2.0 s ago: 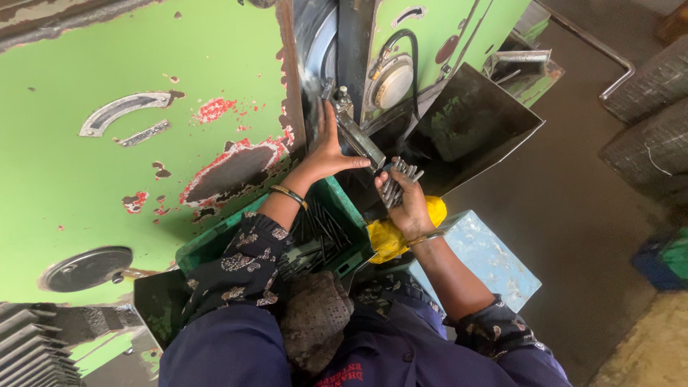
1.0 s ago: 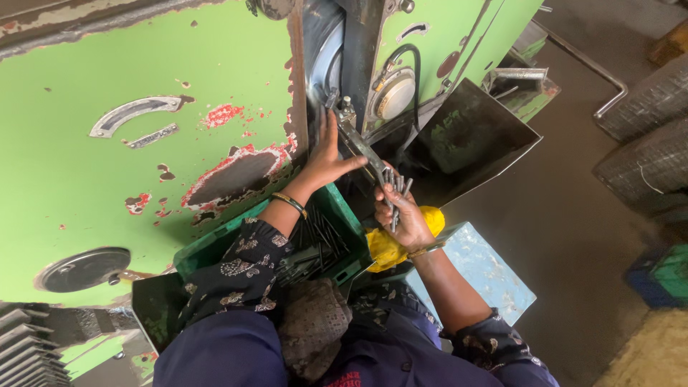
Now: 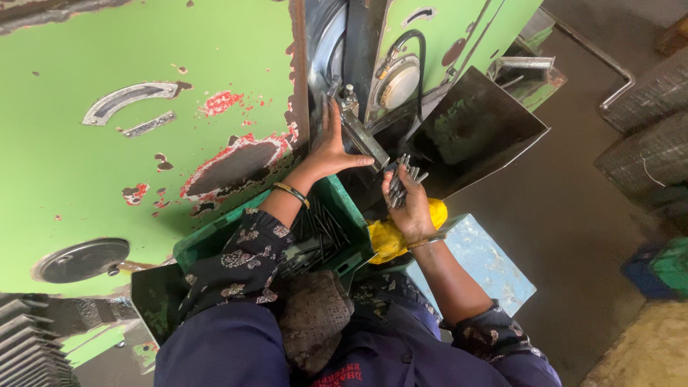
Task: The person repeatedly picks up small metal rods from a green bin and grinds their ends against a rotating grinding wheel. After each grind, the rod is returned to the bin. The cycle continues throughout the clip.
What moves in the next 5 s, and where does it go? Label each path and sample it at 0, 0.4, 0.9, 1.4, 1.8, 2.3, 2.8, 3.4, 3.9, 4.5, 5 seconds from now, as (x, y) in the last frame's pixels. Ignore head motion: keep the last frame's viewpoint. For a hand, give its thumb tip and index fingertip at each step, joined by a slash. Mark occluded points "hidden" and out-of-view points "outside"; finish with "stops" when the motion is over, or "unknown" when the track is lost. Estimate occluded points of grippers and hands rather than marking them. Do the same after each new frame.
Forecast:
left hand: (369, 163)/(328, 98) (356, 140)/(330, 100) (365, 152)/(329, 98) (365, 155)/(329, 100) (365, 150)/(328, 99) (356, 140)/(330, 100) (368, 157)/(329, 98) (351, 127)/(329, 98) (362, 146)/(330, 97) (352, 133)/(330, 99) (361, 147)/(329, 99)
right hand: (404, 168)/(399, 166) (405, 166)/(401, 167) (402, 174)/(392, 161) (400, 166)/(390, 171) (401, 169)/(398, 162) (407, 166)/(399, 164) (397, 172)/(385, 157) (400, 166)/(394, 159) (396, 170)/(390, 163) (398, 167)/(395, 179) (395, 169)/(391, 171)

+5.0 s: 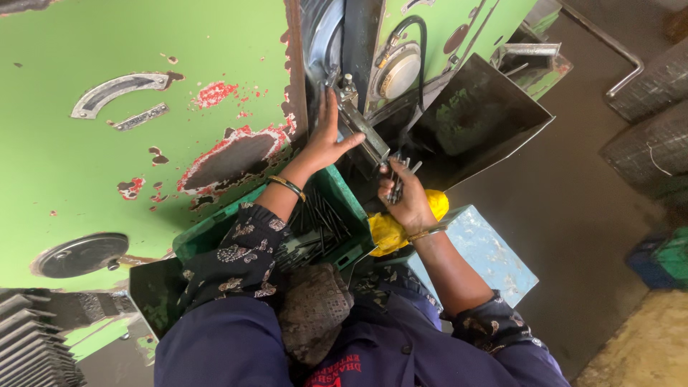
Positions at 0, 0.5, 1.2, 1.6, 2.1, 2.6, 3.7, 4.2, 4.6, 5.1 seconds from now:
left hand: (361, 139)/(328, 89) (368, 152)/(326, 89) (355, 128)/(329, 89) (368, 151)/(326, 88) (351, 123)/(329, 88) (367, 149)/(327, 89) (368, 154)/(324, 91) (357, 125)/(327, 85) (362, 138)/(327, 87) (353, 127)/(328, 89)
right hand: (396, 160)/(391, 162) (408, 160)/(404, 158) (404, 159)/(398, 163) (395, 164)/(385, 155) (396, 161)/(393, 157) (407, 157)/(398, 158) (397, 161)/(383, 147) (393, 163)/(384, 143) (392, 164)/(388, 143) (400, 158)/(397, 169)

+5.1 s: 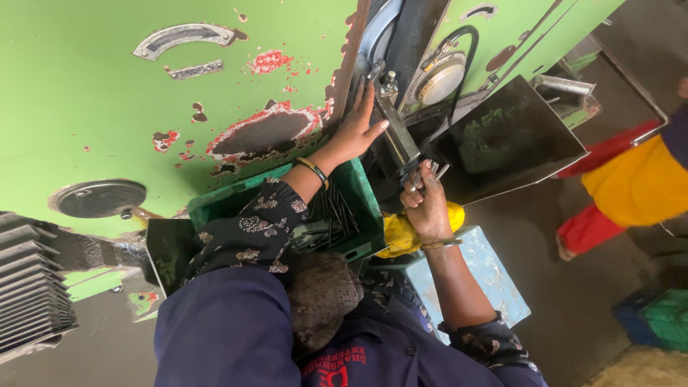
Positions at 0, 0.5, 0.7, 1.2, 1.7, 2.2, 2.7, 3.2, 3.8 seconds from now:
left hand: (386, 124)/(369, 83) (395, 149)/(367, 83) (392, 134)/(368, 81) (398, 156)/(367, 83) (388, 129)/(368, 82) (388, 119)/(370, 79) (391, 129)/(369, 80) (397, 156)/(366, 83) (386, 123)/(369, 82)
right hand: (429, 164)/(424, 173) (423, 169)/(411, 169) (423, 166)/(417, 165) (430, 164)/(425, 152) (428, 165)/(419, 159) (430, 164)/(422, 173) (428, 165)/(420, 167) (426, 167)/(424, 156) (427, 164)/(422, 171)

